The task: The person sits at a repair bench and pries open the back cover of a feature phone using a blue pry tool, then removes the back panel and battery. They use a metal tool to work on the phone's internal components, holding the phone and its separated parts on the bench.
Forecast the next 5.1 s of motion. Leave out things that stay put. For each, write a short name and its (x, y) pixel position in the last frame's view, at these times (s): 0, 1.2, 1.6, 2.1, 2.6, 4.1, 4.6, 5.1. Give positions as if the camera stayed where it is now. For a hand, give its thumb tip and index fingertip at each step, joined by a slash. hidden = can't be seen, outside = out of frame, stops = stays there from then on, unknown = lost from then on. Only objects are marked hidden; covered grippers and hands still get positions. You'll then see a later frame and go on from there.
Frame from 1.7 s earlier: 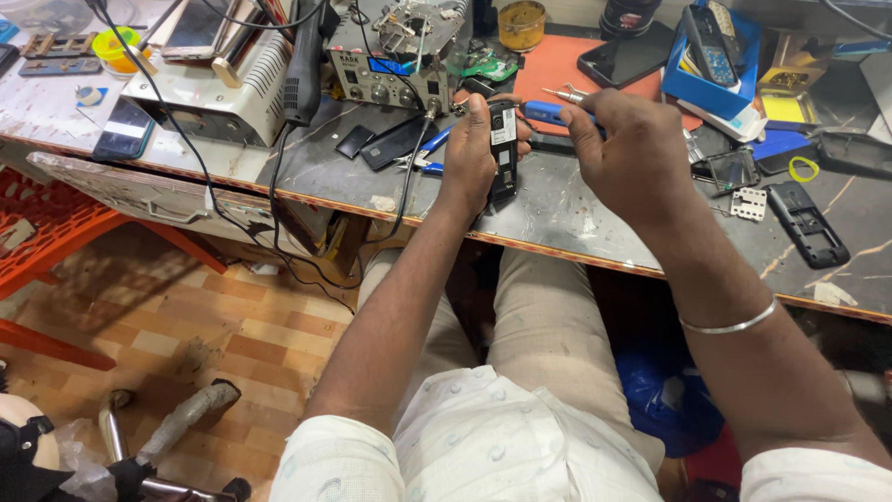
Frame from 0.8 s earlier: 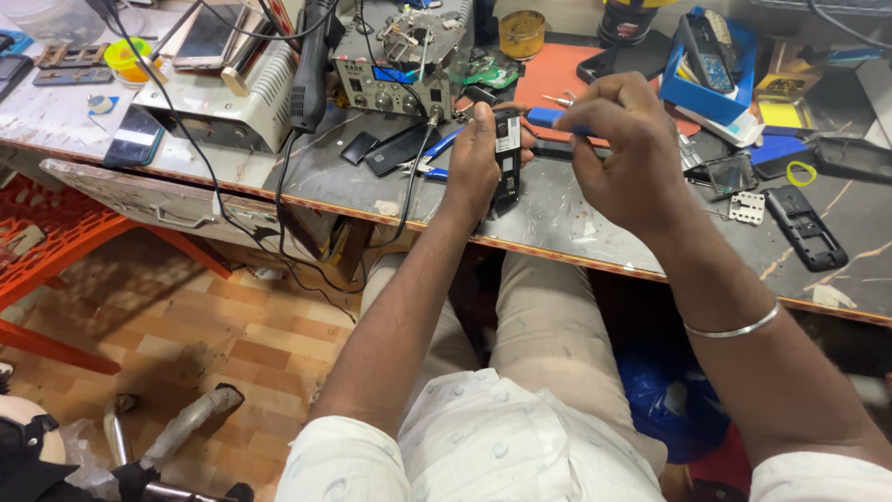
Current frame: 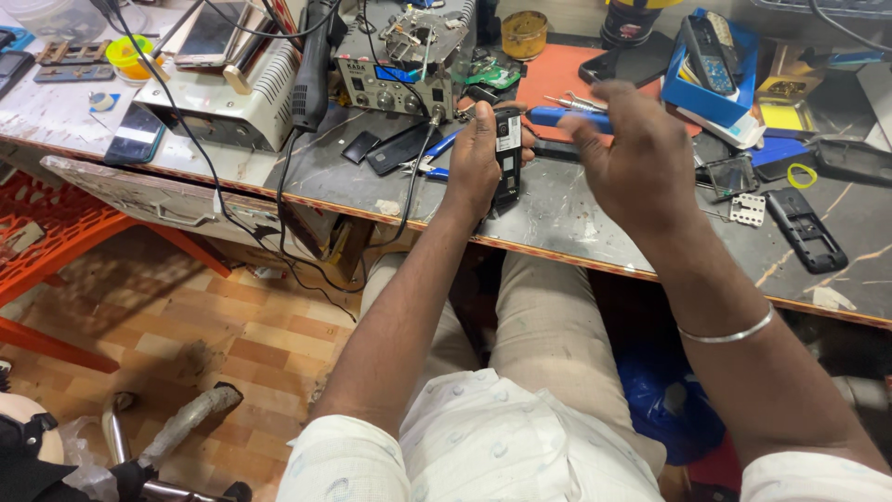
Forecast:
black feature phone body: (507, 156) (505, 154) (503, 153) (499, 153) (497, 156) (461, 141) stops
blue-handled screwdriver: (569, 119) (562, 120) (562, 123) (585, 133) (618, 161) (538, 202) (541, 204) (537, 165)
left hand: (479, 104)/(524, 109) (474, 101)/(522, 106) (469, 104)/(517, 105) (464, 105)/(511, 108) (462, 107)/(508, 109) (407, 105)/(461, 87) stops
right hand: (565, 122)/(596, 90) (565, 121)/(573, 94) (565, 139)/(572, 99) (595, 143)/(604, 136) (631, 175)/(641, 164) (507, 189)/(499, 185) (512, 190)/(502, 189) (516, 193)/(532, 181)

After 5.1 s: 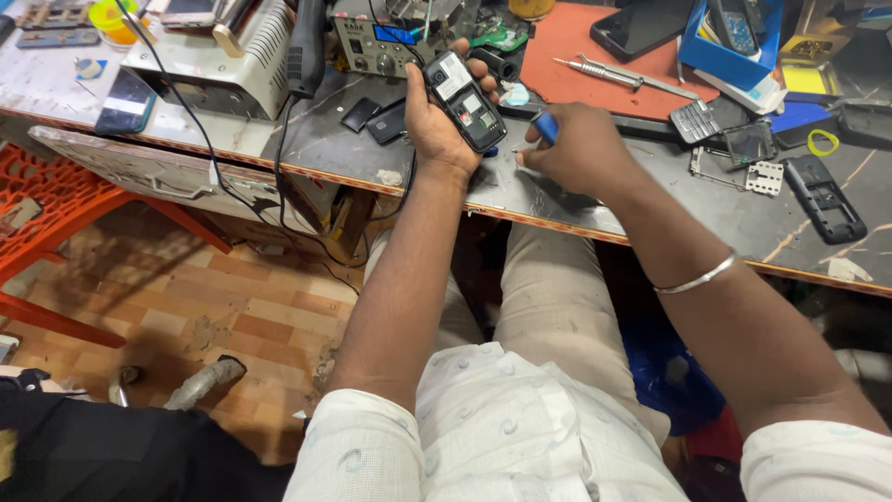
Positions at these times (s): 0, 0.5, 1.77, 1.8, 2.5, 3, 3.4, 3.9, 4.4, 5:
black feature phone body: (464, 102) (473, 103) (473, 107) (474, 106) (491, 108) (486, 111) (491, 109) stops
blue-handled screwdriver: (545, 130) (590, 77) (570, 41) (570, 41) (570, 41) (570, 41) (570, 41) (555, 39) (602, 117) (594, 130)
left hand: (406, 66)/(463, 41) (416, 63)/(473, 45) (418, 60)/(473, 42) (418, 60)/(473, 42) (444, 59)/(492, 45) (432, 63)/(482, 53) (441, 61)/(490, 53) stops
right hand: (523, 160)/(539, 148) (581, 106)/(600, 79) (513, 150)/(516, 130) (513, 150)/(517, 129) (517, 149)/(515, 117) (542, 144)/(532, 115) (601, 59)/(614, 38) (586, 67)/(587, 48) (612, 110)/(609, 108) (595, 128)/(631, 107)

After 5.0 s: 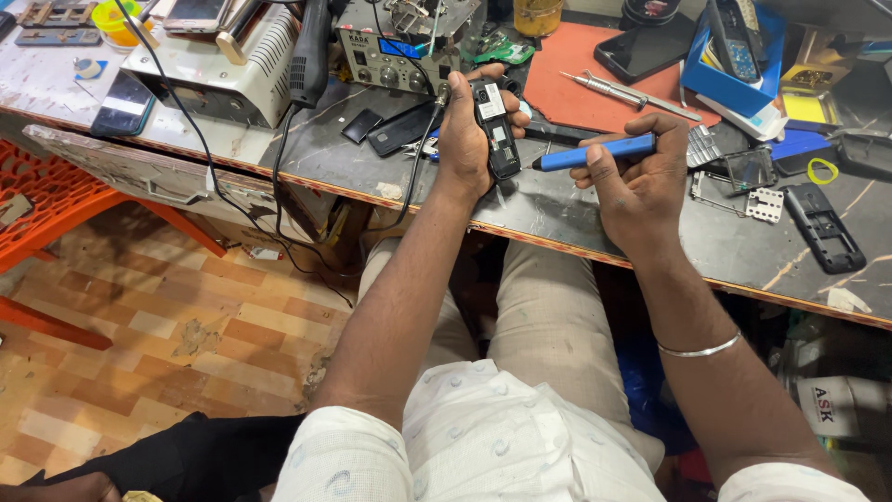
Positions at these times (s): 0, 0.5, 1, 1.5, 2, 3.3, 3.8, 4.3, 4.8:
black feature phone body: (495, 128) (494, 129) (496, 131) (499, 132) (516, 144) (507, 128) (508, 127) (511, 128) (524, 122)
blue-handled screwdriver: (595, 152) (593, 154) (580, 163) (605, 150) (608, 140) (611, 81) stops
left hand: (449, 77)/(497, 70) (449, 77)/(499, 69) (454, 76)/(500, 70) (463, 75)/(505, 70) (496, 82)/(530, 88) (461, 83)/(489, 75) (506, 81)/(496, 82) (519, 80)/(497, 82) (520, 89)/(515, 69)
right hand: (596, 149)/(632, 129) (594, 152)/(629, 133) (583, 162)/(600, 141) (602, 158)/(619, 136) (604, 144)/(624, 129) (545, 152)/(543, 134) (538, 168)/(532, 152) (540, 171)/(534, 154) (552, 154)/(550, 153)

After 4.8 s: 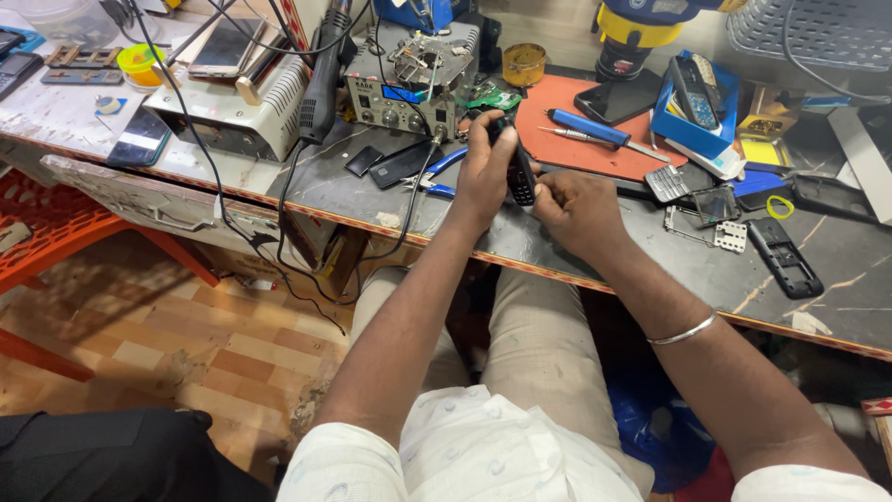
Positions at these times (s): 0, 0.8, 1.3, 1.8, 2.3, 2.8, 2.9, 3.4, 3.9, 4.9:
black feature phone body: (513, 162) (532, 163) (540, 170) (544, 175) (519, 151) (523, 162) (523, 158) (537, 160) (544, 169) (535, 152)
black phone front cover: (514, 163) (532, 163) (538, 169) (541, 175) (515, 151) (518, 163) (517, 159) (531, 163) (537, 172) (528, 154)
left hand: (509, 133)/(504, 115) (552, 213)/(524, 112) (543, 221)/(531, 117) (544, 221)/(549, 126) (520, 166)/(505, 110) (518, 188)/(513, 118) (519, 183)/(506, 115) (543, 201)/(518, 103) (545, 211)/(530, 111) (537, 183)/(505, 103)
right hand: (539, 190)/(536, 189) (553, 172)/(553, 203) (559, 171)/(560, 124) (577, 145)/(575, 142) (520, 208)/(533, 184) (549, 199)/(552, 186) (557, 178)/(557, 171) (560, 178)/(558, 185) (563, 192)/(548, 187) (544, 195)/(542, 153)

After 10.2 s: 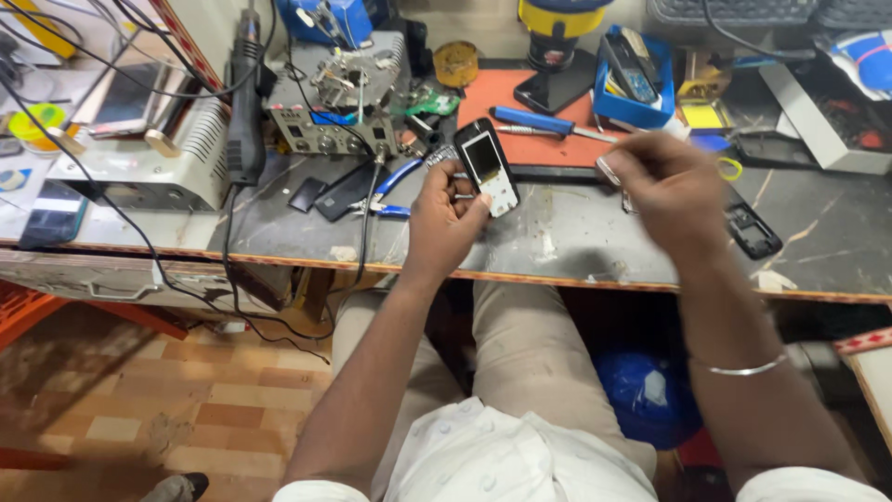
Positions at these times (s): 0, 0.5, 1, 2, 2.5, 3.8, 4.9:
black feature phone body: (486, 167) (468, 162) (467, 161) (425, 183) (437, 188) (449, 199) (450, 196)
metal tweezers: (585, 132) hidden hidden (586, 227) (606, 234) (504, 264) (517, 259)
left hand: (482, 196)/(469, 165) (470, 190)/(457, 160) (466, 188)/(455, 159) (401, 167)/(452, 164) (402, 161)/(473, 172) (419, 173)/(487, 189) (419, 168)/(486, 187)
right hand: (615, 157)/(620, 153) (574, 137)/(579, 112) (582, 130)/(599, 118) (603, 210)/(586, 209) (581, 228)/(581, 211) (481, 255)/(472, 238) (480, 246)/(473, 230)

